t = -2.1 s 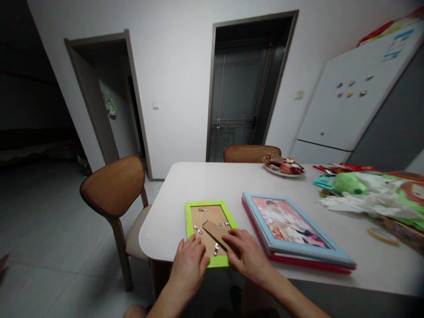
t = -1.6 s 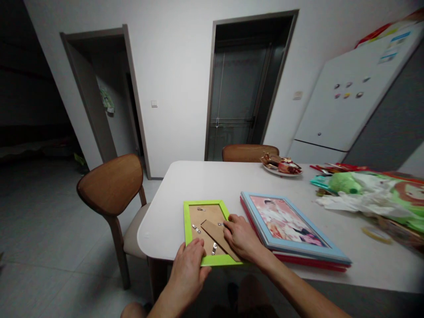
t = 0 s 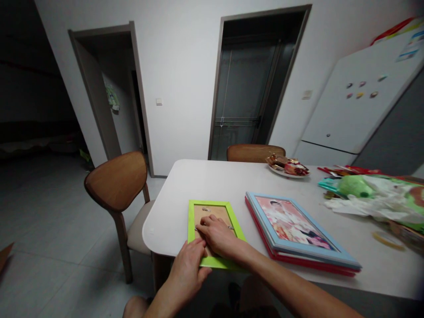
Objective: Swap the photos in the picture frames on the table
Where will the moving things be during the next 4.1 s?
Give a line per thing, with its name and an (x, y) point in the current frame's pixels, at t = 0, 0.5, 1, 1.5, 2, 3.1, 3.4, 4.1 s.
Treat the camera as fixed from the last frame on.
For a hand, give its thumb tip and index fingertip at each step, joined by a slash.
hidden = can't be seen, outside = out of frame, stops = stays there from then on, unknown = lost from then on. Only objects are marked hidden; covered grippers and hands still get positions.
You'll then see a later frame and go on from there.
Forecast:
green picture frame: (215, 231) (215, 234) (221, 244) (283, 212) (318, 217) (218, 175) stops
brown backing board with stand: (215, 231) (214, 236) (217, 243) hidden hidden hidden hidden hidden
photo of woman in yellow dress with paper liner: hidden hidden hidden (253, 199) (306, 215) (216, 175) stops
light blue picture frame: (293, 223) (293, 223) (293, 223) (293, 223) (293, 223) (212, 196) (211, 184) (211, 184)
red picture frame: (295, 262) (295, 262) (295, 262) (295, 262) (295, 262) (214, 201) stops
left hand: (206, 269)/(209, 246) (206, 280)/(211, 255) (223, 286)/(227, 264) (239, 218)/(222, 204) (284, 240)/(272, 220) (194, 202)/(191, 187) (192, 199)/(186, 185) (227, 174)/(211, 158)
right hand: (201, 234)/(200, 233) (203, 208)/(208, 212) (215, 207)/(212, 211) (243, 224)/(238, 211) (321, 217)/(313, 207) (228, 183)/(228, 181) (230, 183)/(232, 177) (231, 179)/(226, 165)

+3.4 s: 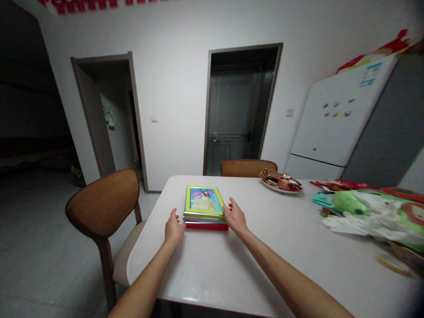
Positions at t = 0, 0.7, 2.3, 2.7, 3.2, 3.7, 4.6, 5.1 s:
green picture frame: (204, 201) (204, 201) (227, 288) (215, 275) stops
brown backing board with stand: hidden hidden (229, 298) (216, 278) (214, 278) (211, 277) (210, 277) (214, 278)
left hand: (185, 223)/(178, 207) (216, 203)/(201, 182) outside/(254, 317) outside (190, 294)/(188, 268) (184, 295)/(188, 266) stops
right hand: (224, 204)/(226, 197) (221, 207)/(216, 190) (246, 255)/(231, 241) (239, 271)/(232, 248) (230, 260)/(225, 260) (213, 305)/(208, 309) (202, 243)/(204, 241) (201, 243)/(199, 245)

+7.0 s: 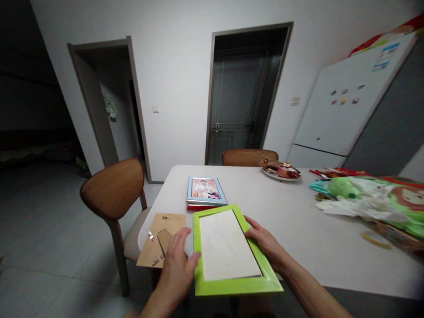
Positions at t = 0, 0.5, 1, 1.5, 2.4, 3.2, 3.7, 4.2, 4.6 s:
photo of woman in yellow dress with paper liner: (226, 244) (202, 233) (192, 239) (189, 233) (201, 245) (181, 215) (232, 240) (230, 242) (229, 243)
left hand: (192, 253)/(190, 231) (195, 246)/(196, 225) (177, 252)/(176, 240) (174, 242)/(172, 241) (189, 273)/(195, 247) (176, 228)/(178, 220) (207, 251)/(200, 234) (216, 277)/(214, 250) (216, 278)/(218, 257)
right hand: (245, 234)/(241, 216) (243, 233)/(246, 215) (250, 235)/(248, 224) (253, 235)/(249, 221) (233, 238)/(228, 227) (205, 231)/(202, 233) (243, 227)/(237, 220) (240, 230)/(232, 217) (235, 228)/(230, 219)

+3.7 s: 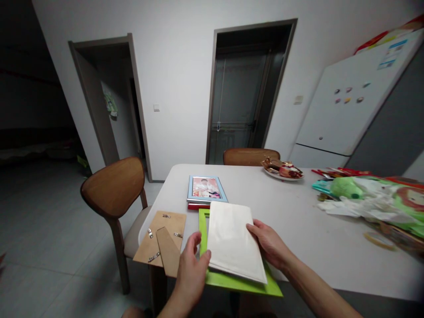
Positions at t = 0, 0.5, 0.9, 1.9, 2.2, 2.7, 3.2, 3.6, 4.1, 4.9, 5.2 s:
brown backing board with stand: (162, 238) (162, 238) (162, 238) (169, 236) (180, 234) (227, 243) stops
left hand: (208, 251)/(201, 233) (216, 276)/(215, 250) (216, 278)/(218, 256) (156, 263)/(159, 243) (166, 264)/(169, 243) (220, 273)/(222, 260) (219, 291)/(220, 270) (222, 293)/(221, 275) (222, 289)/(222, 267) (219, 287)/(220, 259) (219, 288)/(219, 259)
right hand: (244, 226)/(237, 219) (240, 229)/(232, 216) (236, 227)/(230, 218) (174, 256)/(173, 235) (194, 254)/(186, 238) (248, 263)/(236, 249) (240, 253)/(234, 245) (241, 239)/(236, 234) (242, 241)/(237, 240) (234, 273)/(224, 270) (212, 240)/(208, 243)

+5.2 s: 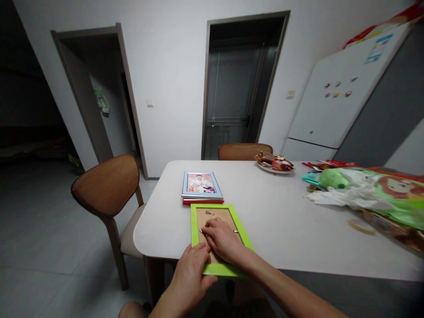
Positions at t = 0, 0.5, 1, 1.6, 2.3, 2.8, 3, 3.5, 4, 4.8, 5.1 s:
green picture frame: (218, 237) (218, 238) (217, 240) (221, 238) (272, 214) (273, 220) stops
light blue picture frame: (201, 184) (201, 184) (201, 184) (201, 184) (201, 184) (201, 184) (201, 184) (201, 186) (216, 202) (209, 240) (209, 240)
left hand: (213, 279)/(213, 252) (212, 282)/(212, 254) (210, 285)/(212, 253) (226, 281)/(233, 260) (259, 231)/(248, 216) (260, 242)/(251, 230) (246, 236)/(240, 227) (200, 207)/(200, 208) (208, 231)/(207, 211) (218, 279)/(226, 263) (207, 281)/(205, 259)
right hand: (206, 234)/(203, 236) (206, 230)/(204, 231) (207, 209)/(211, 211) (240, 207)/(235, 208) (285, 213)/(278, 203) (287, 213)/(283, 211) (275, 208)/(272, 204) (208, 203)/(205, 199) (227, 199)/(217, 192) (232, 237)/(225, 225) (228, 235)/(222, 225)

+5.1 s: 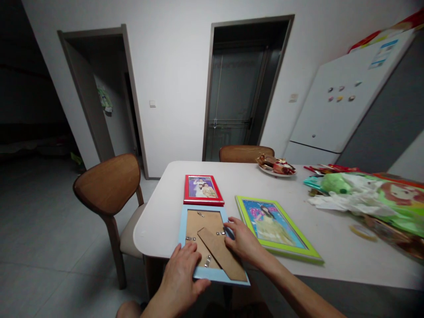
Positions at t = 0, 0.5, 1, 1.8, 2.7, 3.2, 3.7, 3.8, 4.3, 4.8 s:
light blue picture frame: (209, 241) (208, 242) (208, 240) (206, 241) (206, 240) (216, 270) (211, 240) (211, 241) (213, 237) (217, 242)
brown backing board with stand: (208, 239) (206, 240) (205, 238) (202, 240) (201, 237) (195, 229) (159, 233) (160, 233) (149, 231) (149, 231)
pink portrait photo with paper liner: hidden hidden hidden hidden hidden hidden (210, 237) (210, 238) (211, 233) (179, 234)
left hand: (206, 283)/(204, 261) (203, 283)/(200, 264) (202, 285)/(201, 264) (204, 285)/(203, 263) (205, 283)/(204, 265) (189, 235)/(184, 221) (147, 233)/(145, 225) (147, 234)/(144, 224) (214, 263)/(211, 233) (165, 241)/(163, 229)
right hand: (228, 237)/(222, 227) (221, 236)/(214, 230) (206, 255)/(202, 254) (191, 233)/(191, 234) (209, 243)/(207, 232) (206, 234)/(202, 222) (228, 235)/(226, 222) (230, 234)/(226, 221) (228, 224)/(229, 207) (234, 231)/(231, 215)

